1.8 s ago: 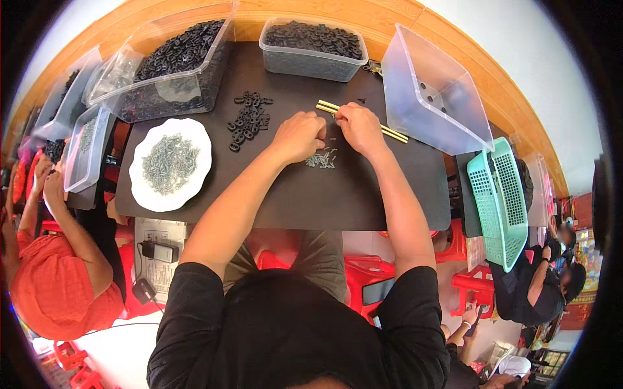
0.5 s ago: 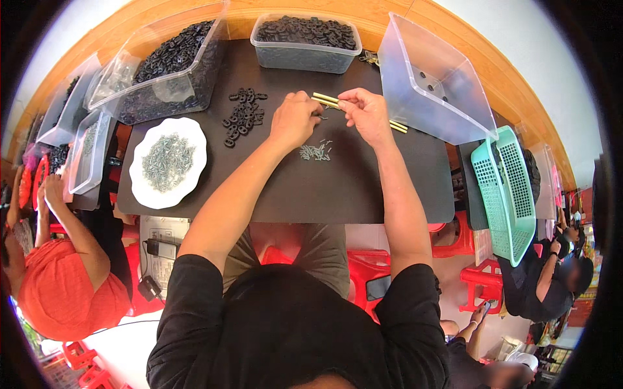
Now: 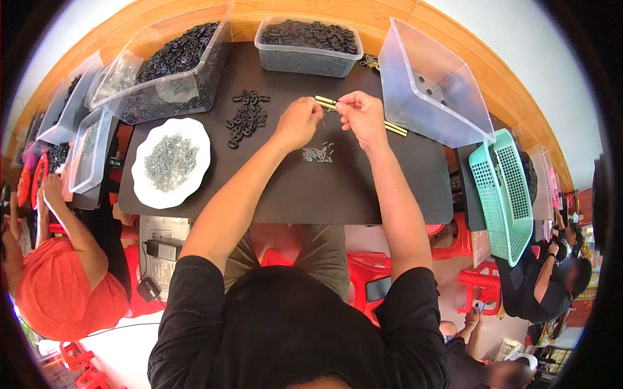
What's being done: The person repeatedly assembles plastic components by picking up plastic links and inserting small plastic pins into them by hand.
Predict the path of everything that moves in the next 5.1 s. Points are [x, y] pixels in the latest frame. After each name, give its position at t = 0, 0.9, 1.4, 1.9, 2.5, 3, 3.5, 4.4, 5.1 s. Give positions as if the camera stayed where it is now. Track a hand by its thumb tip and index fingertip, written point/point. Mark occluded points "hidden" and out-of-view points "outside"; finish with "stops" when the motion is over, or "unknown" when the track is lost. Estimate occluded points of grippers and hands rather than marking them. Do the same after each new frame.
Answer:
small black plastic pin: [335, 103] [327, 103] [324, 107] [335, 109] [335, 108] [332, 109] [329, 108] [325, 108] [324, 109]
left hand: [316, 117]/[313, 114] [323, 109]/[326, 111] [322, 111]/[321, 114] [301, 105]/[297, 101] [263, 103]/[259, 101] [248, 103]/[246, 102] [259, 123]/[256, 115] [277, 120]/[279, 115] [291, 127]/[289, 120]
right hand: [338, 105]/[338, 105] [332, 106]/[332, 105] [327, 109]/[326, 110] [339, 104]/[339, 105] [342, 104]/[342, 104] [337, 105]/[336, 106] [334, 105]/[334, 107] [329, 109]/[331, 109] [327, 109]/[328, 109]

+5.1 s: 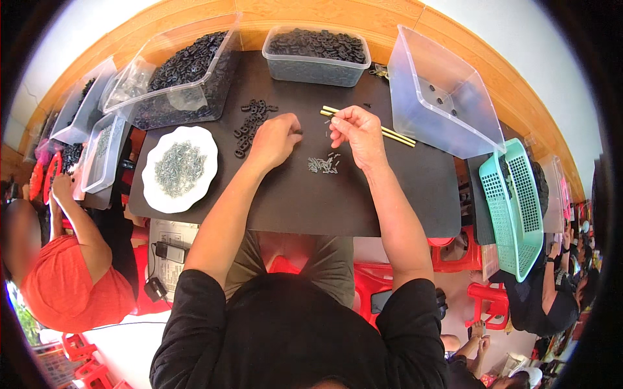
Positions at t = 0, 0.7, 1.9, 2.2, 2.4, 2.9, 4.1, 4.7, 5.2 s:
black oval plastic link: [297, 132] [313, 124] [314, 131] [312, 132] [310, 130] [439, 93] hidden hidden hidden
left hand: [298, 137]/[297, 130] [310, 129]/[311, 125] [306, 124]/[312, 132] [303, 126]/[309, 134] [303, 123]/[310, 131] [291, 155]/[288, 147] [296, 133]/[296, 128] [277, 121]/[279, 114] [278, 118]/[279, 113]
right hand: [333, 120]/[334, 120] [328, 122]/[330, 121] [314, 138]/[320, 127] [313, 139]/[316, 130] [313, 136]/[315, 127] [448, 90]/[452, 81] [334, 130]/[336, 128] [298, 139]/[297, 135] [303, 128]/[307, 125]

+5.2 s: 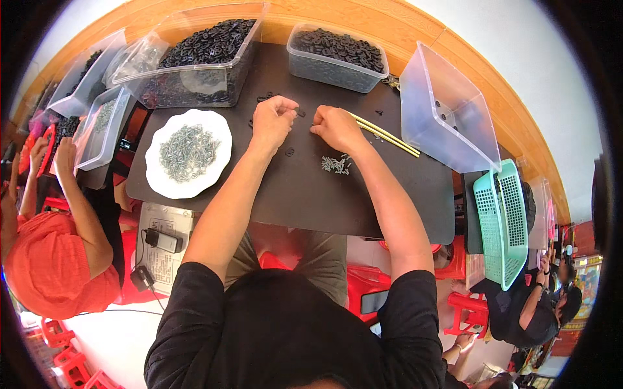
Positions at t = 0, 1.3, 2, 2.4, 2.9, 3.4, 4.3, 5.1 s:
small black plastic pin: [296, 110] [293, 104] [312, 115] [321, 119] [322, 120] [323, 121] [326, 124] [354, 114]
left hand: [294, 113]/[296, 108] [293, 107]/[295, 104] [308, 115]/[309, 111] [316, 120]/[318, 114] [318, 120]/[320, 115] [320, 123]/[321, 119] [319, 126]/[325, 121] [257, 120]/[255, 117]
right hand: [316, 126]/[321, 123] [315, 116]/[318, 114] [325, 125]/[329, 122] [327, 126]/[327, 119] [327, 126]/[326, 118] [327, 129]/[326, 121] [332, 125]/[330, 119] [355, 111]/[355, 110]

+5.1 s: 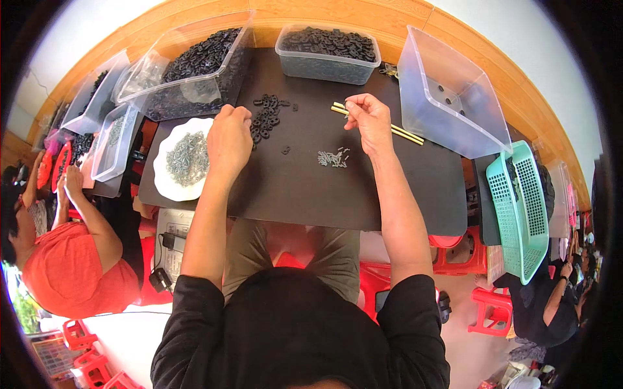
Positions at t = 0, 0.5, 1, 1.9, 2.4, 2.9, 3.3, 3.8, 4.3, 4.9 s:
black oval plastic link: hidden hidden [293, 130] [318, 117] [325, 129] [324, 126] [320, 121] [320, 119] [319, 125] [462, 80]
small black plastic pin: [346, 106] [343, 105] [341, 107] [332, 107] [325, 114] [323, 119] hidden hidden hidden hidden
left hand: [249, 123]/[248, 120] [276, 135]/[274, 125] [290, 136]/[290, 126] [316, 123]/[318, 120] [321, 134]/[316, 127] [319, 128]/[317, 130] [315, 122]/[315, 127] [315, 120]/[312, 125] [315, 121]/[312, 127] [288, 122]/[286, 117]
right hand: [346, 103]/[346, 102] [344, 104]/[344, 104] [341, 106]/[341, 106] [336, 108]/[334, 106] [329, 115]/[327, 112] [327, 119]/[326, 118] [320, 128]/[321, 120] [319, 130]/[321, 116] [315, 132]/[319, 121] [463, 89]/[466, 78]

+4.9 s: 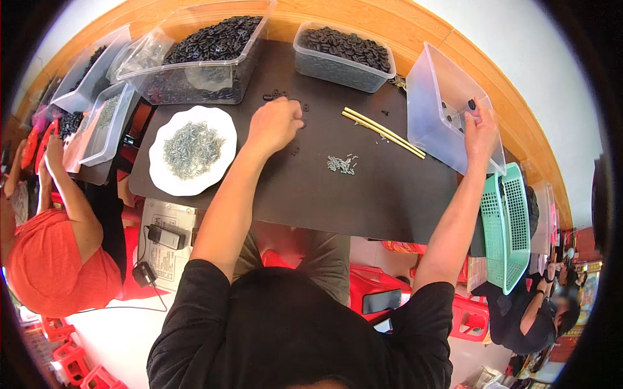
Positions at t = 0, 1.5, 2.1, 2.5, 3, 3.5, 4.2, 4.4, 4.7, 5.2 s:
small black plastic pin: hidden hidden [362, 122] [360, 121] [347, 123] [349, 123] [349, 122] [346, 122] [353, 122] [357, 121]
left hand: [297, 121]/[296, 116] [324, 143]/[320, 139] [340, 150]/[339, 145] [346, 153]/[343, 148] [340, 130]/[340, 124] [344, 123]/[344, 125] [344, 123]/[344, 127] [345, 125]/[343, 128] [326, 113]/[327, 108] [288, 125]/[287, 117]
right hand: [471, 113]/[476, 102] [331, 137]/[332, 135] [365, 121]/[362, 117] [364, 123]/[360, 117] [352, 128]/[348, 120] [352, 128]/[350, 121] [354, 126]/[353, 120] [350, 127]/[348, 121] [355, 125]/[353, 120] [359, 123]/[357, 117]

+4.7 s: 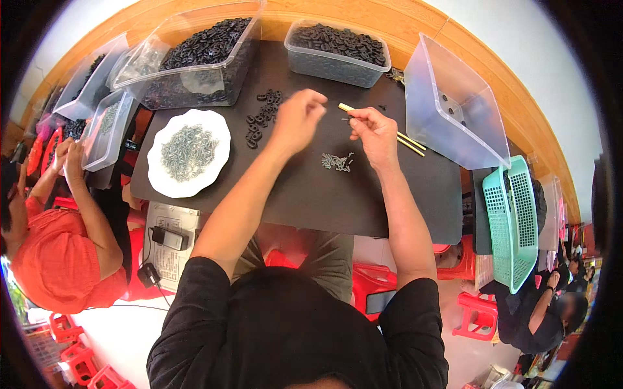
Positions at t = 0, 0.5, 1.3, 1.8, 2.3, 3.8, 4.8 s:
black oval plastic link: hidden hidden hidden [328, 128] [334, 132] [331, 127] [470, 104]
small black plastic pin: [349, 119] [354, 117] [347, 119] [343, 122] [337, 127] hidden hidden
left hand: [320, 110]/[322, 106] [284, 124]/[283, 116] [284, 120]/[280, 115] [323, 136]/[322, 133] [328, 138]/[329, 134] [327, 129]/[325, 130] [288, 138]/[284, 132]
right hand: [352, 121]/[348, 116] [355, 119]/[353, 113] [351, 120]/[348, 115] [350, 123]/[344, 116] [345, 129]/[338, 122] [330, 137]/[333, 121] [469, 110]/[471, 101]

